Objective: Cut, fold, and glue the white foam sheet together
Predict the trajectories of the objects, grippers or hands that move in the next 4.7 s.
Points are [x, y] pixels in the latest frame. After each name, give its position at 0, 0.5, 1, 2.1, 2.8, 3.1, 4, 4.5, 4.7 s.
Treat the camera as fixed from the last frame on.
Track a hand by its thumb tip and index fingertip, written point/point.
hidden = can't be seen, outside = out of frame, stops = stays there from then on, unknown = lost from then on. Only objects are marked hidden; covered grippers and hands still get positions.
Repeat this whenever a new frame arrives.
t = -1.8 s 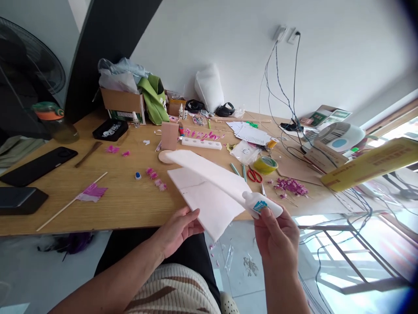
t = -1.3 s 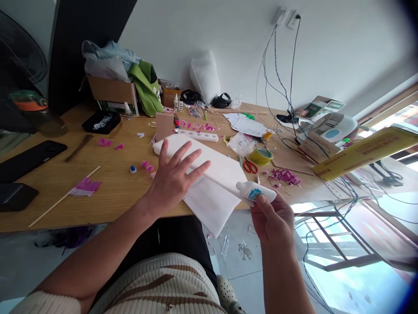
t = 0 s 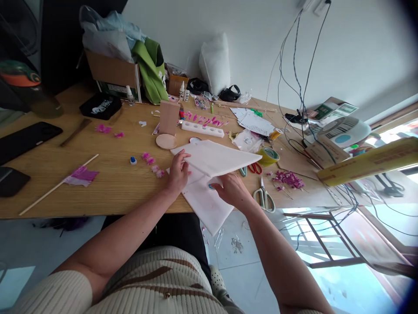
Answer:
white glue bottle with blue label: [215, 183] [212, 179] [207, 183] [209, 173] [228, 186] [233, 186] [232, 194] [238, 195] [266, 193]
small white glue nozzle cap: hidden hidden hidden hidden [215, 187] [220, 186] [222, 193] [244, 192] [271, 195]
right hand: [213, 183]/[210, 177] [210, 182]/[208, 175] [207, 186]/[209, 187] [206, 172]/[206, 172] [226, 184]/[228, 189] [228, 184]/[229, 188] [236, 195]/[232, 191] [247, 197]/[241, 190] [266, 196]/[260, 187]

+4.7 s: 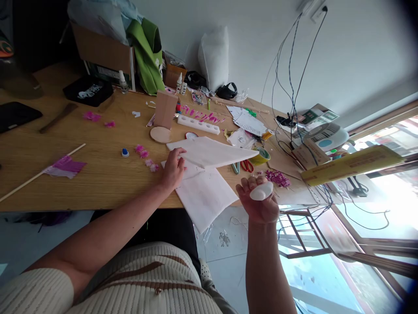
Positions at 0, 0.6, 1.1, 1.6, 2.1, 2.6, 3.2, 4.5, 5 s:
white foam sheet: [211, 153] [203, 154] [206, 154] [206, 154] [206, 154] [206, 154] [206, 154] [201, 156] [198, 144]
white glue bottle with blue label: [262, 191] [248, 192] [224, 187] [216, 180] [215, 181] [214, 180] [209, 180] [187, 177] [186, 179]
small white glue nozzle cap: [266, 193] [249, 183] [225, 177] [221, 179] [219, 181] [223, 181] [218, 180] hidden hidden
left hand: [182, 160]/[187, 152] [182, 167]/[196, 154] [233, 192]/[233, 176] [216, 186]/[228, 170] [215, 188]/[227, 172] [217, 189]/[223, 172] [211, 185]/[215, 171] [196, 173]/[194, 170] [193, 176]/[192, 172]
right hand: [262, 193]/[256, 185] [254, 197]/[250, 186] [230, 192]/[218, 185] [226, 184]/[222, 179] [223, 186]/[219, 183] [231, 183]/[226, 180] [224, 178]/[220, 178] [232, 176]/[228, 178] [235, 149]/[233, 152]

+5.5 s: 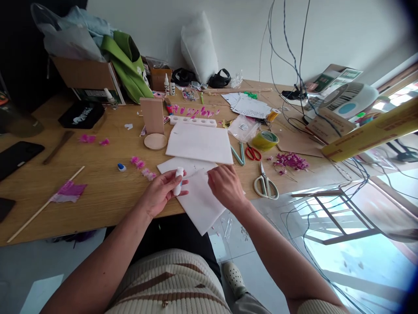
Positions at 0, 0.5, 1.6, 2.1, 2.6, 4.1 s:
white glue bottle with blue label: [178, 181] [173, 187] [162, 184] [163, 183] [164, 185] [184, 187]
left hand: [183, 177]/[185, 173] [178, 182]/[180, 176] [169, 176]/[169, 176] [170, 176]/[169, 175] [171, 178]/[170, 176] [190, 193]/[188, 178]
right hand: [211, 178]/[206, 181] [203, 187]/[202, 189] [193, 169]/[191, 174] [252, 171]/[252, 175] unknown

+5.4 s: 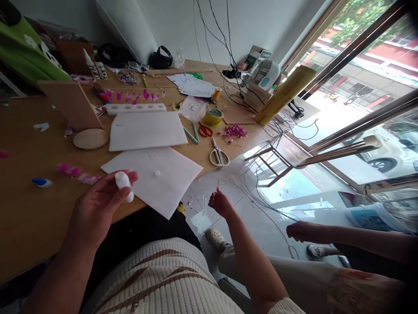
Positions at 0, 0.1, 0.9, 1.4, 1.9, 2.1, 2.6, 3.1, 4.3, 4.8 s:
white glue bottle with blue label: [125, 187] [125, 185] [118, 186] [130, 192] [117, 185] [120, 185] [119, 181] [148, 167] [156, 157] [160, 155]
left hand: [133, 184]/[128, 172] [132, 184]/[128, 172] [123, 183]/[118, 172] [134, 199]/[134, 177] [119, 184]/[123, 171] [122, 182]/[126, 170] [122, 182]/[127, 170] [130, 198]/[126, 159] [153, 199]/[152, 189] [153, 198]/[151, 190]
right hand: [217, 184]/[215, 196] [214, 185]/[214, 196] [217, 199]/[220, 199] [178, 182]/[177, 175] [162, 173]/[158, 172] [160, 174]/[158, 174] [158, 174]/[159, 171] [152, 167]/[148, 165] [156, 157]/[166, 162] [159, 155]/[169, 160]

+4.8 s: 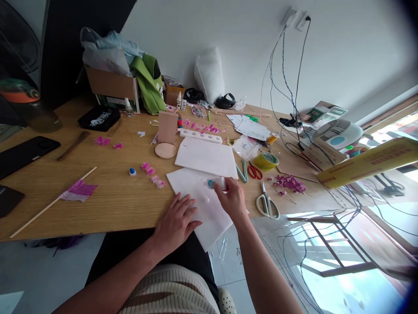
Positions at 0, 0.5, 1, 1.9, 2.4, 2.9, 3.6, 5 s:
white glue bottle with blue label: [216, 184] [209, 176] [215, 183] [206, 176] [217, 181] [226, 185] [221, 180] [229, 188]
right hand: [215, 184]/[222, 192] [206, 178]/[214, 186] [215, 180]/[224, 190] [206, 177]/[215, 186] [214, 182]/[222, 191] [223, 185]/[230, 194] [217, 180]/[225, 189] [226, 187]/[230, 197]

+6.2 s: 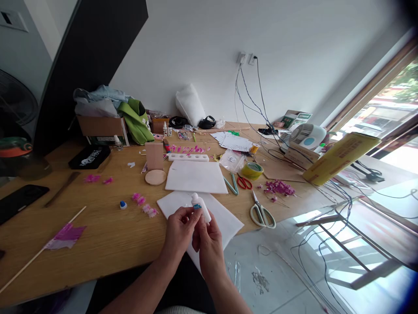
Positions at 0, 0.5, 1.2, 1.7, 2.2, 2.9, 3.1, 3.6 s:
white glue bottle with blue label: [201, 208] [181, 210] [183, 219] [186, 222] [186, 221] [184, 225] stops
small white glue nozzle cap: [199, 220] [199, 220] [199, 220] [199, 220] [202, 219] [193, 215] [190, 218] [190, 217]
left hand: [202, 210]/[200, 212] [186, 216]/[182, 217] [186, 226]/[183, 224] [189, 226]/[185, 227] [189, 226]/[185, 226] [189, 231]/[185, 223] [190, 232]/[187, 225] [188, 230]/[184, 218]
right hand: [201, 215]/[197, 210] [202, 223]/[201, 209] [212, 221]/[203, 209] [211, 256]/[211, 227] [205, 220]/[202, 221] [202, 214]/[197, 215] [198, 217]/[191, 219] [195, 227]/[188, 208]

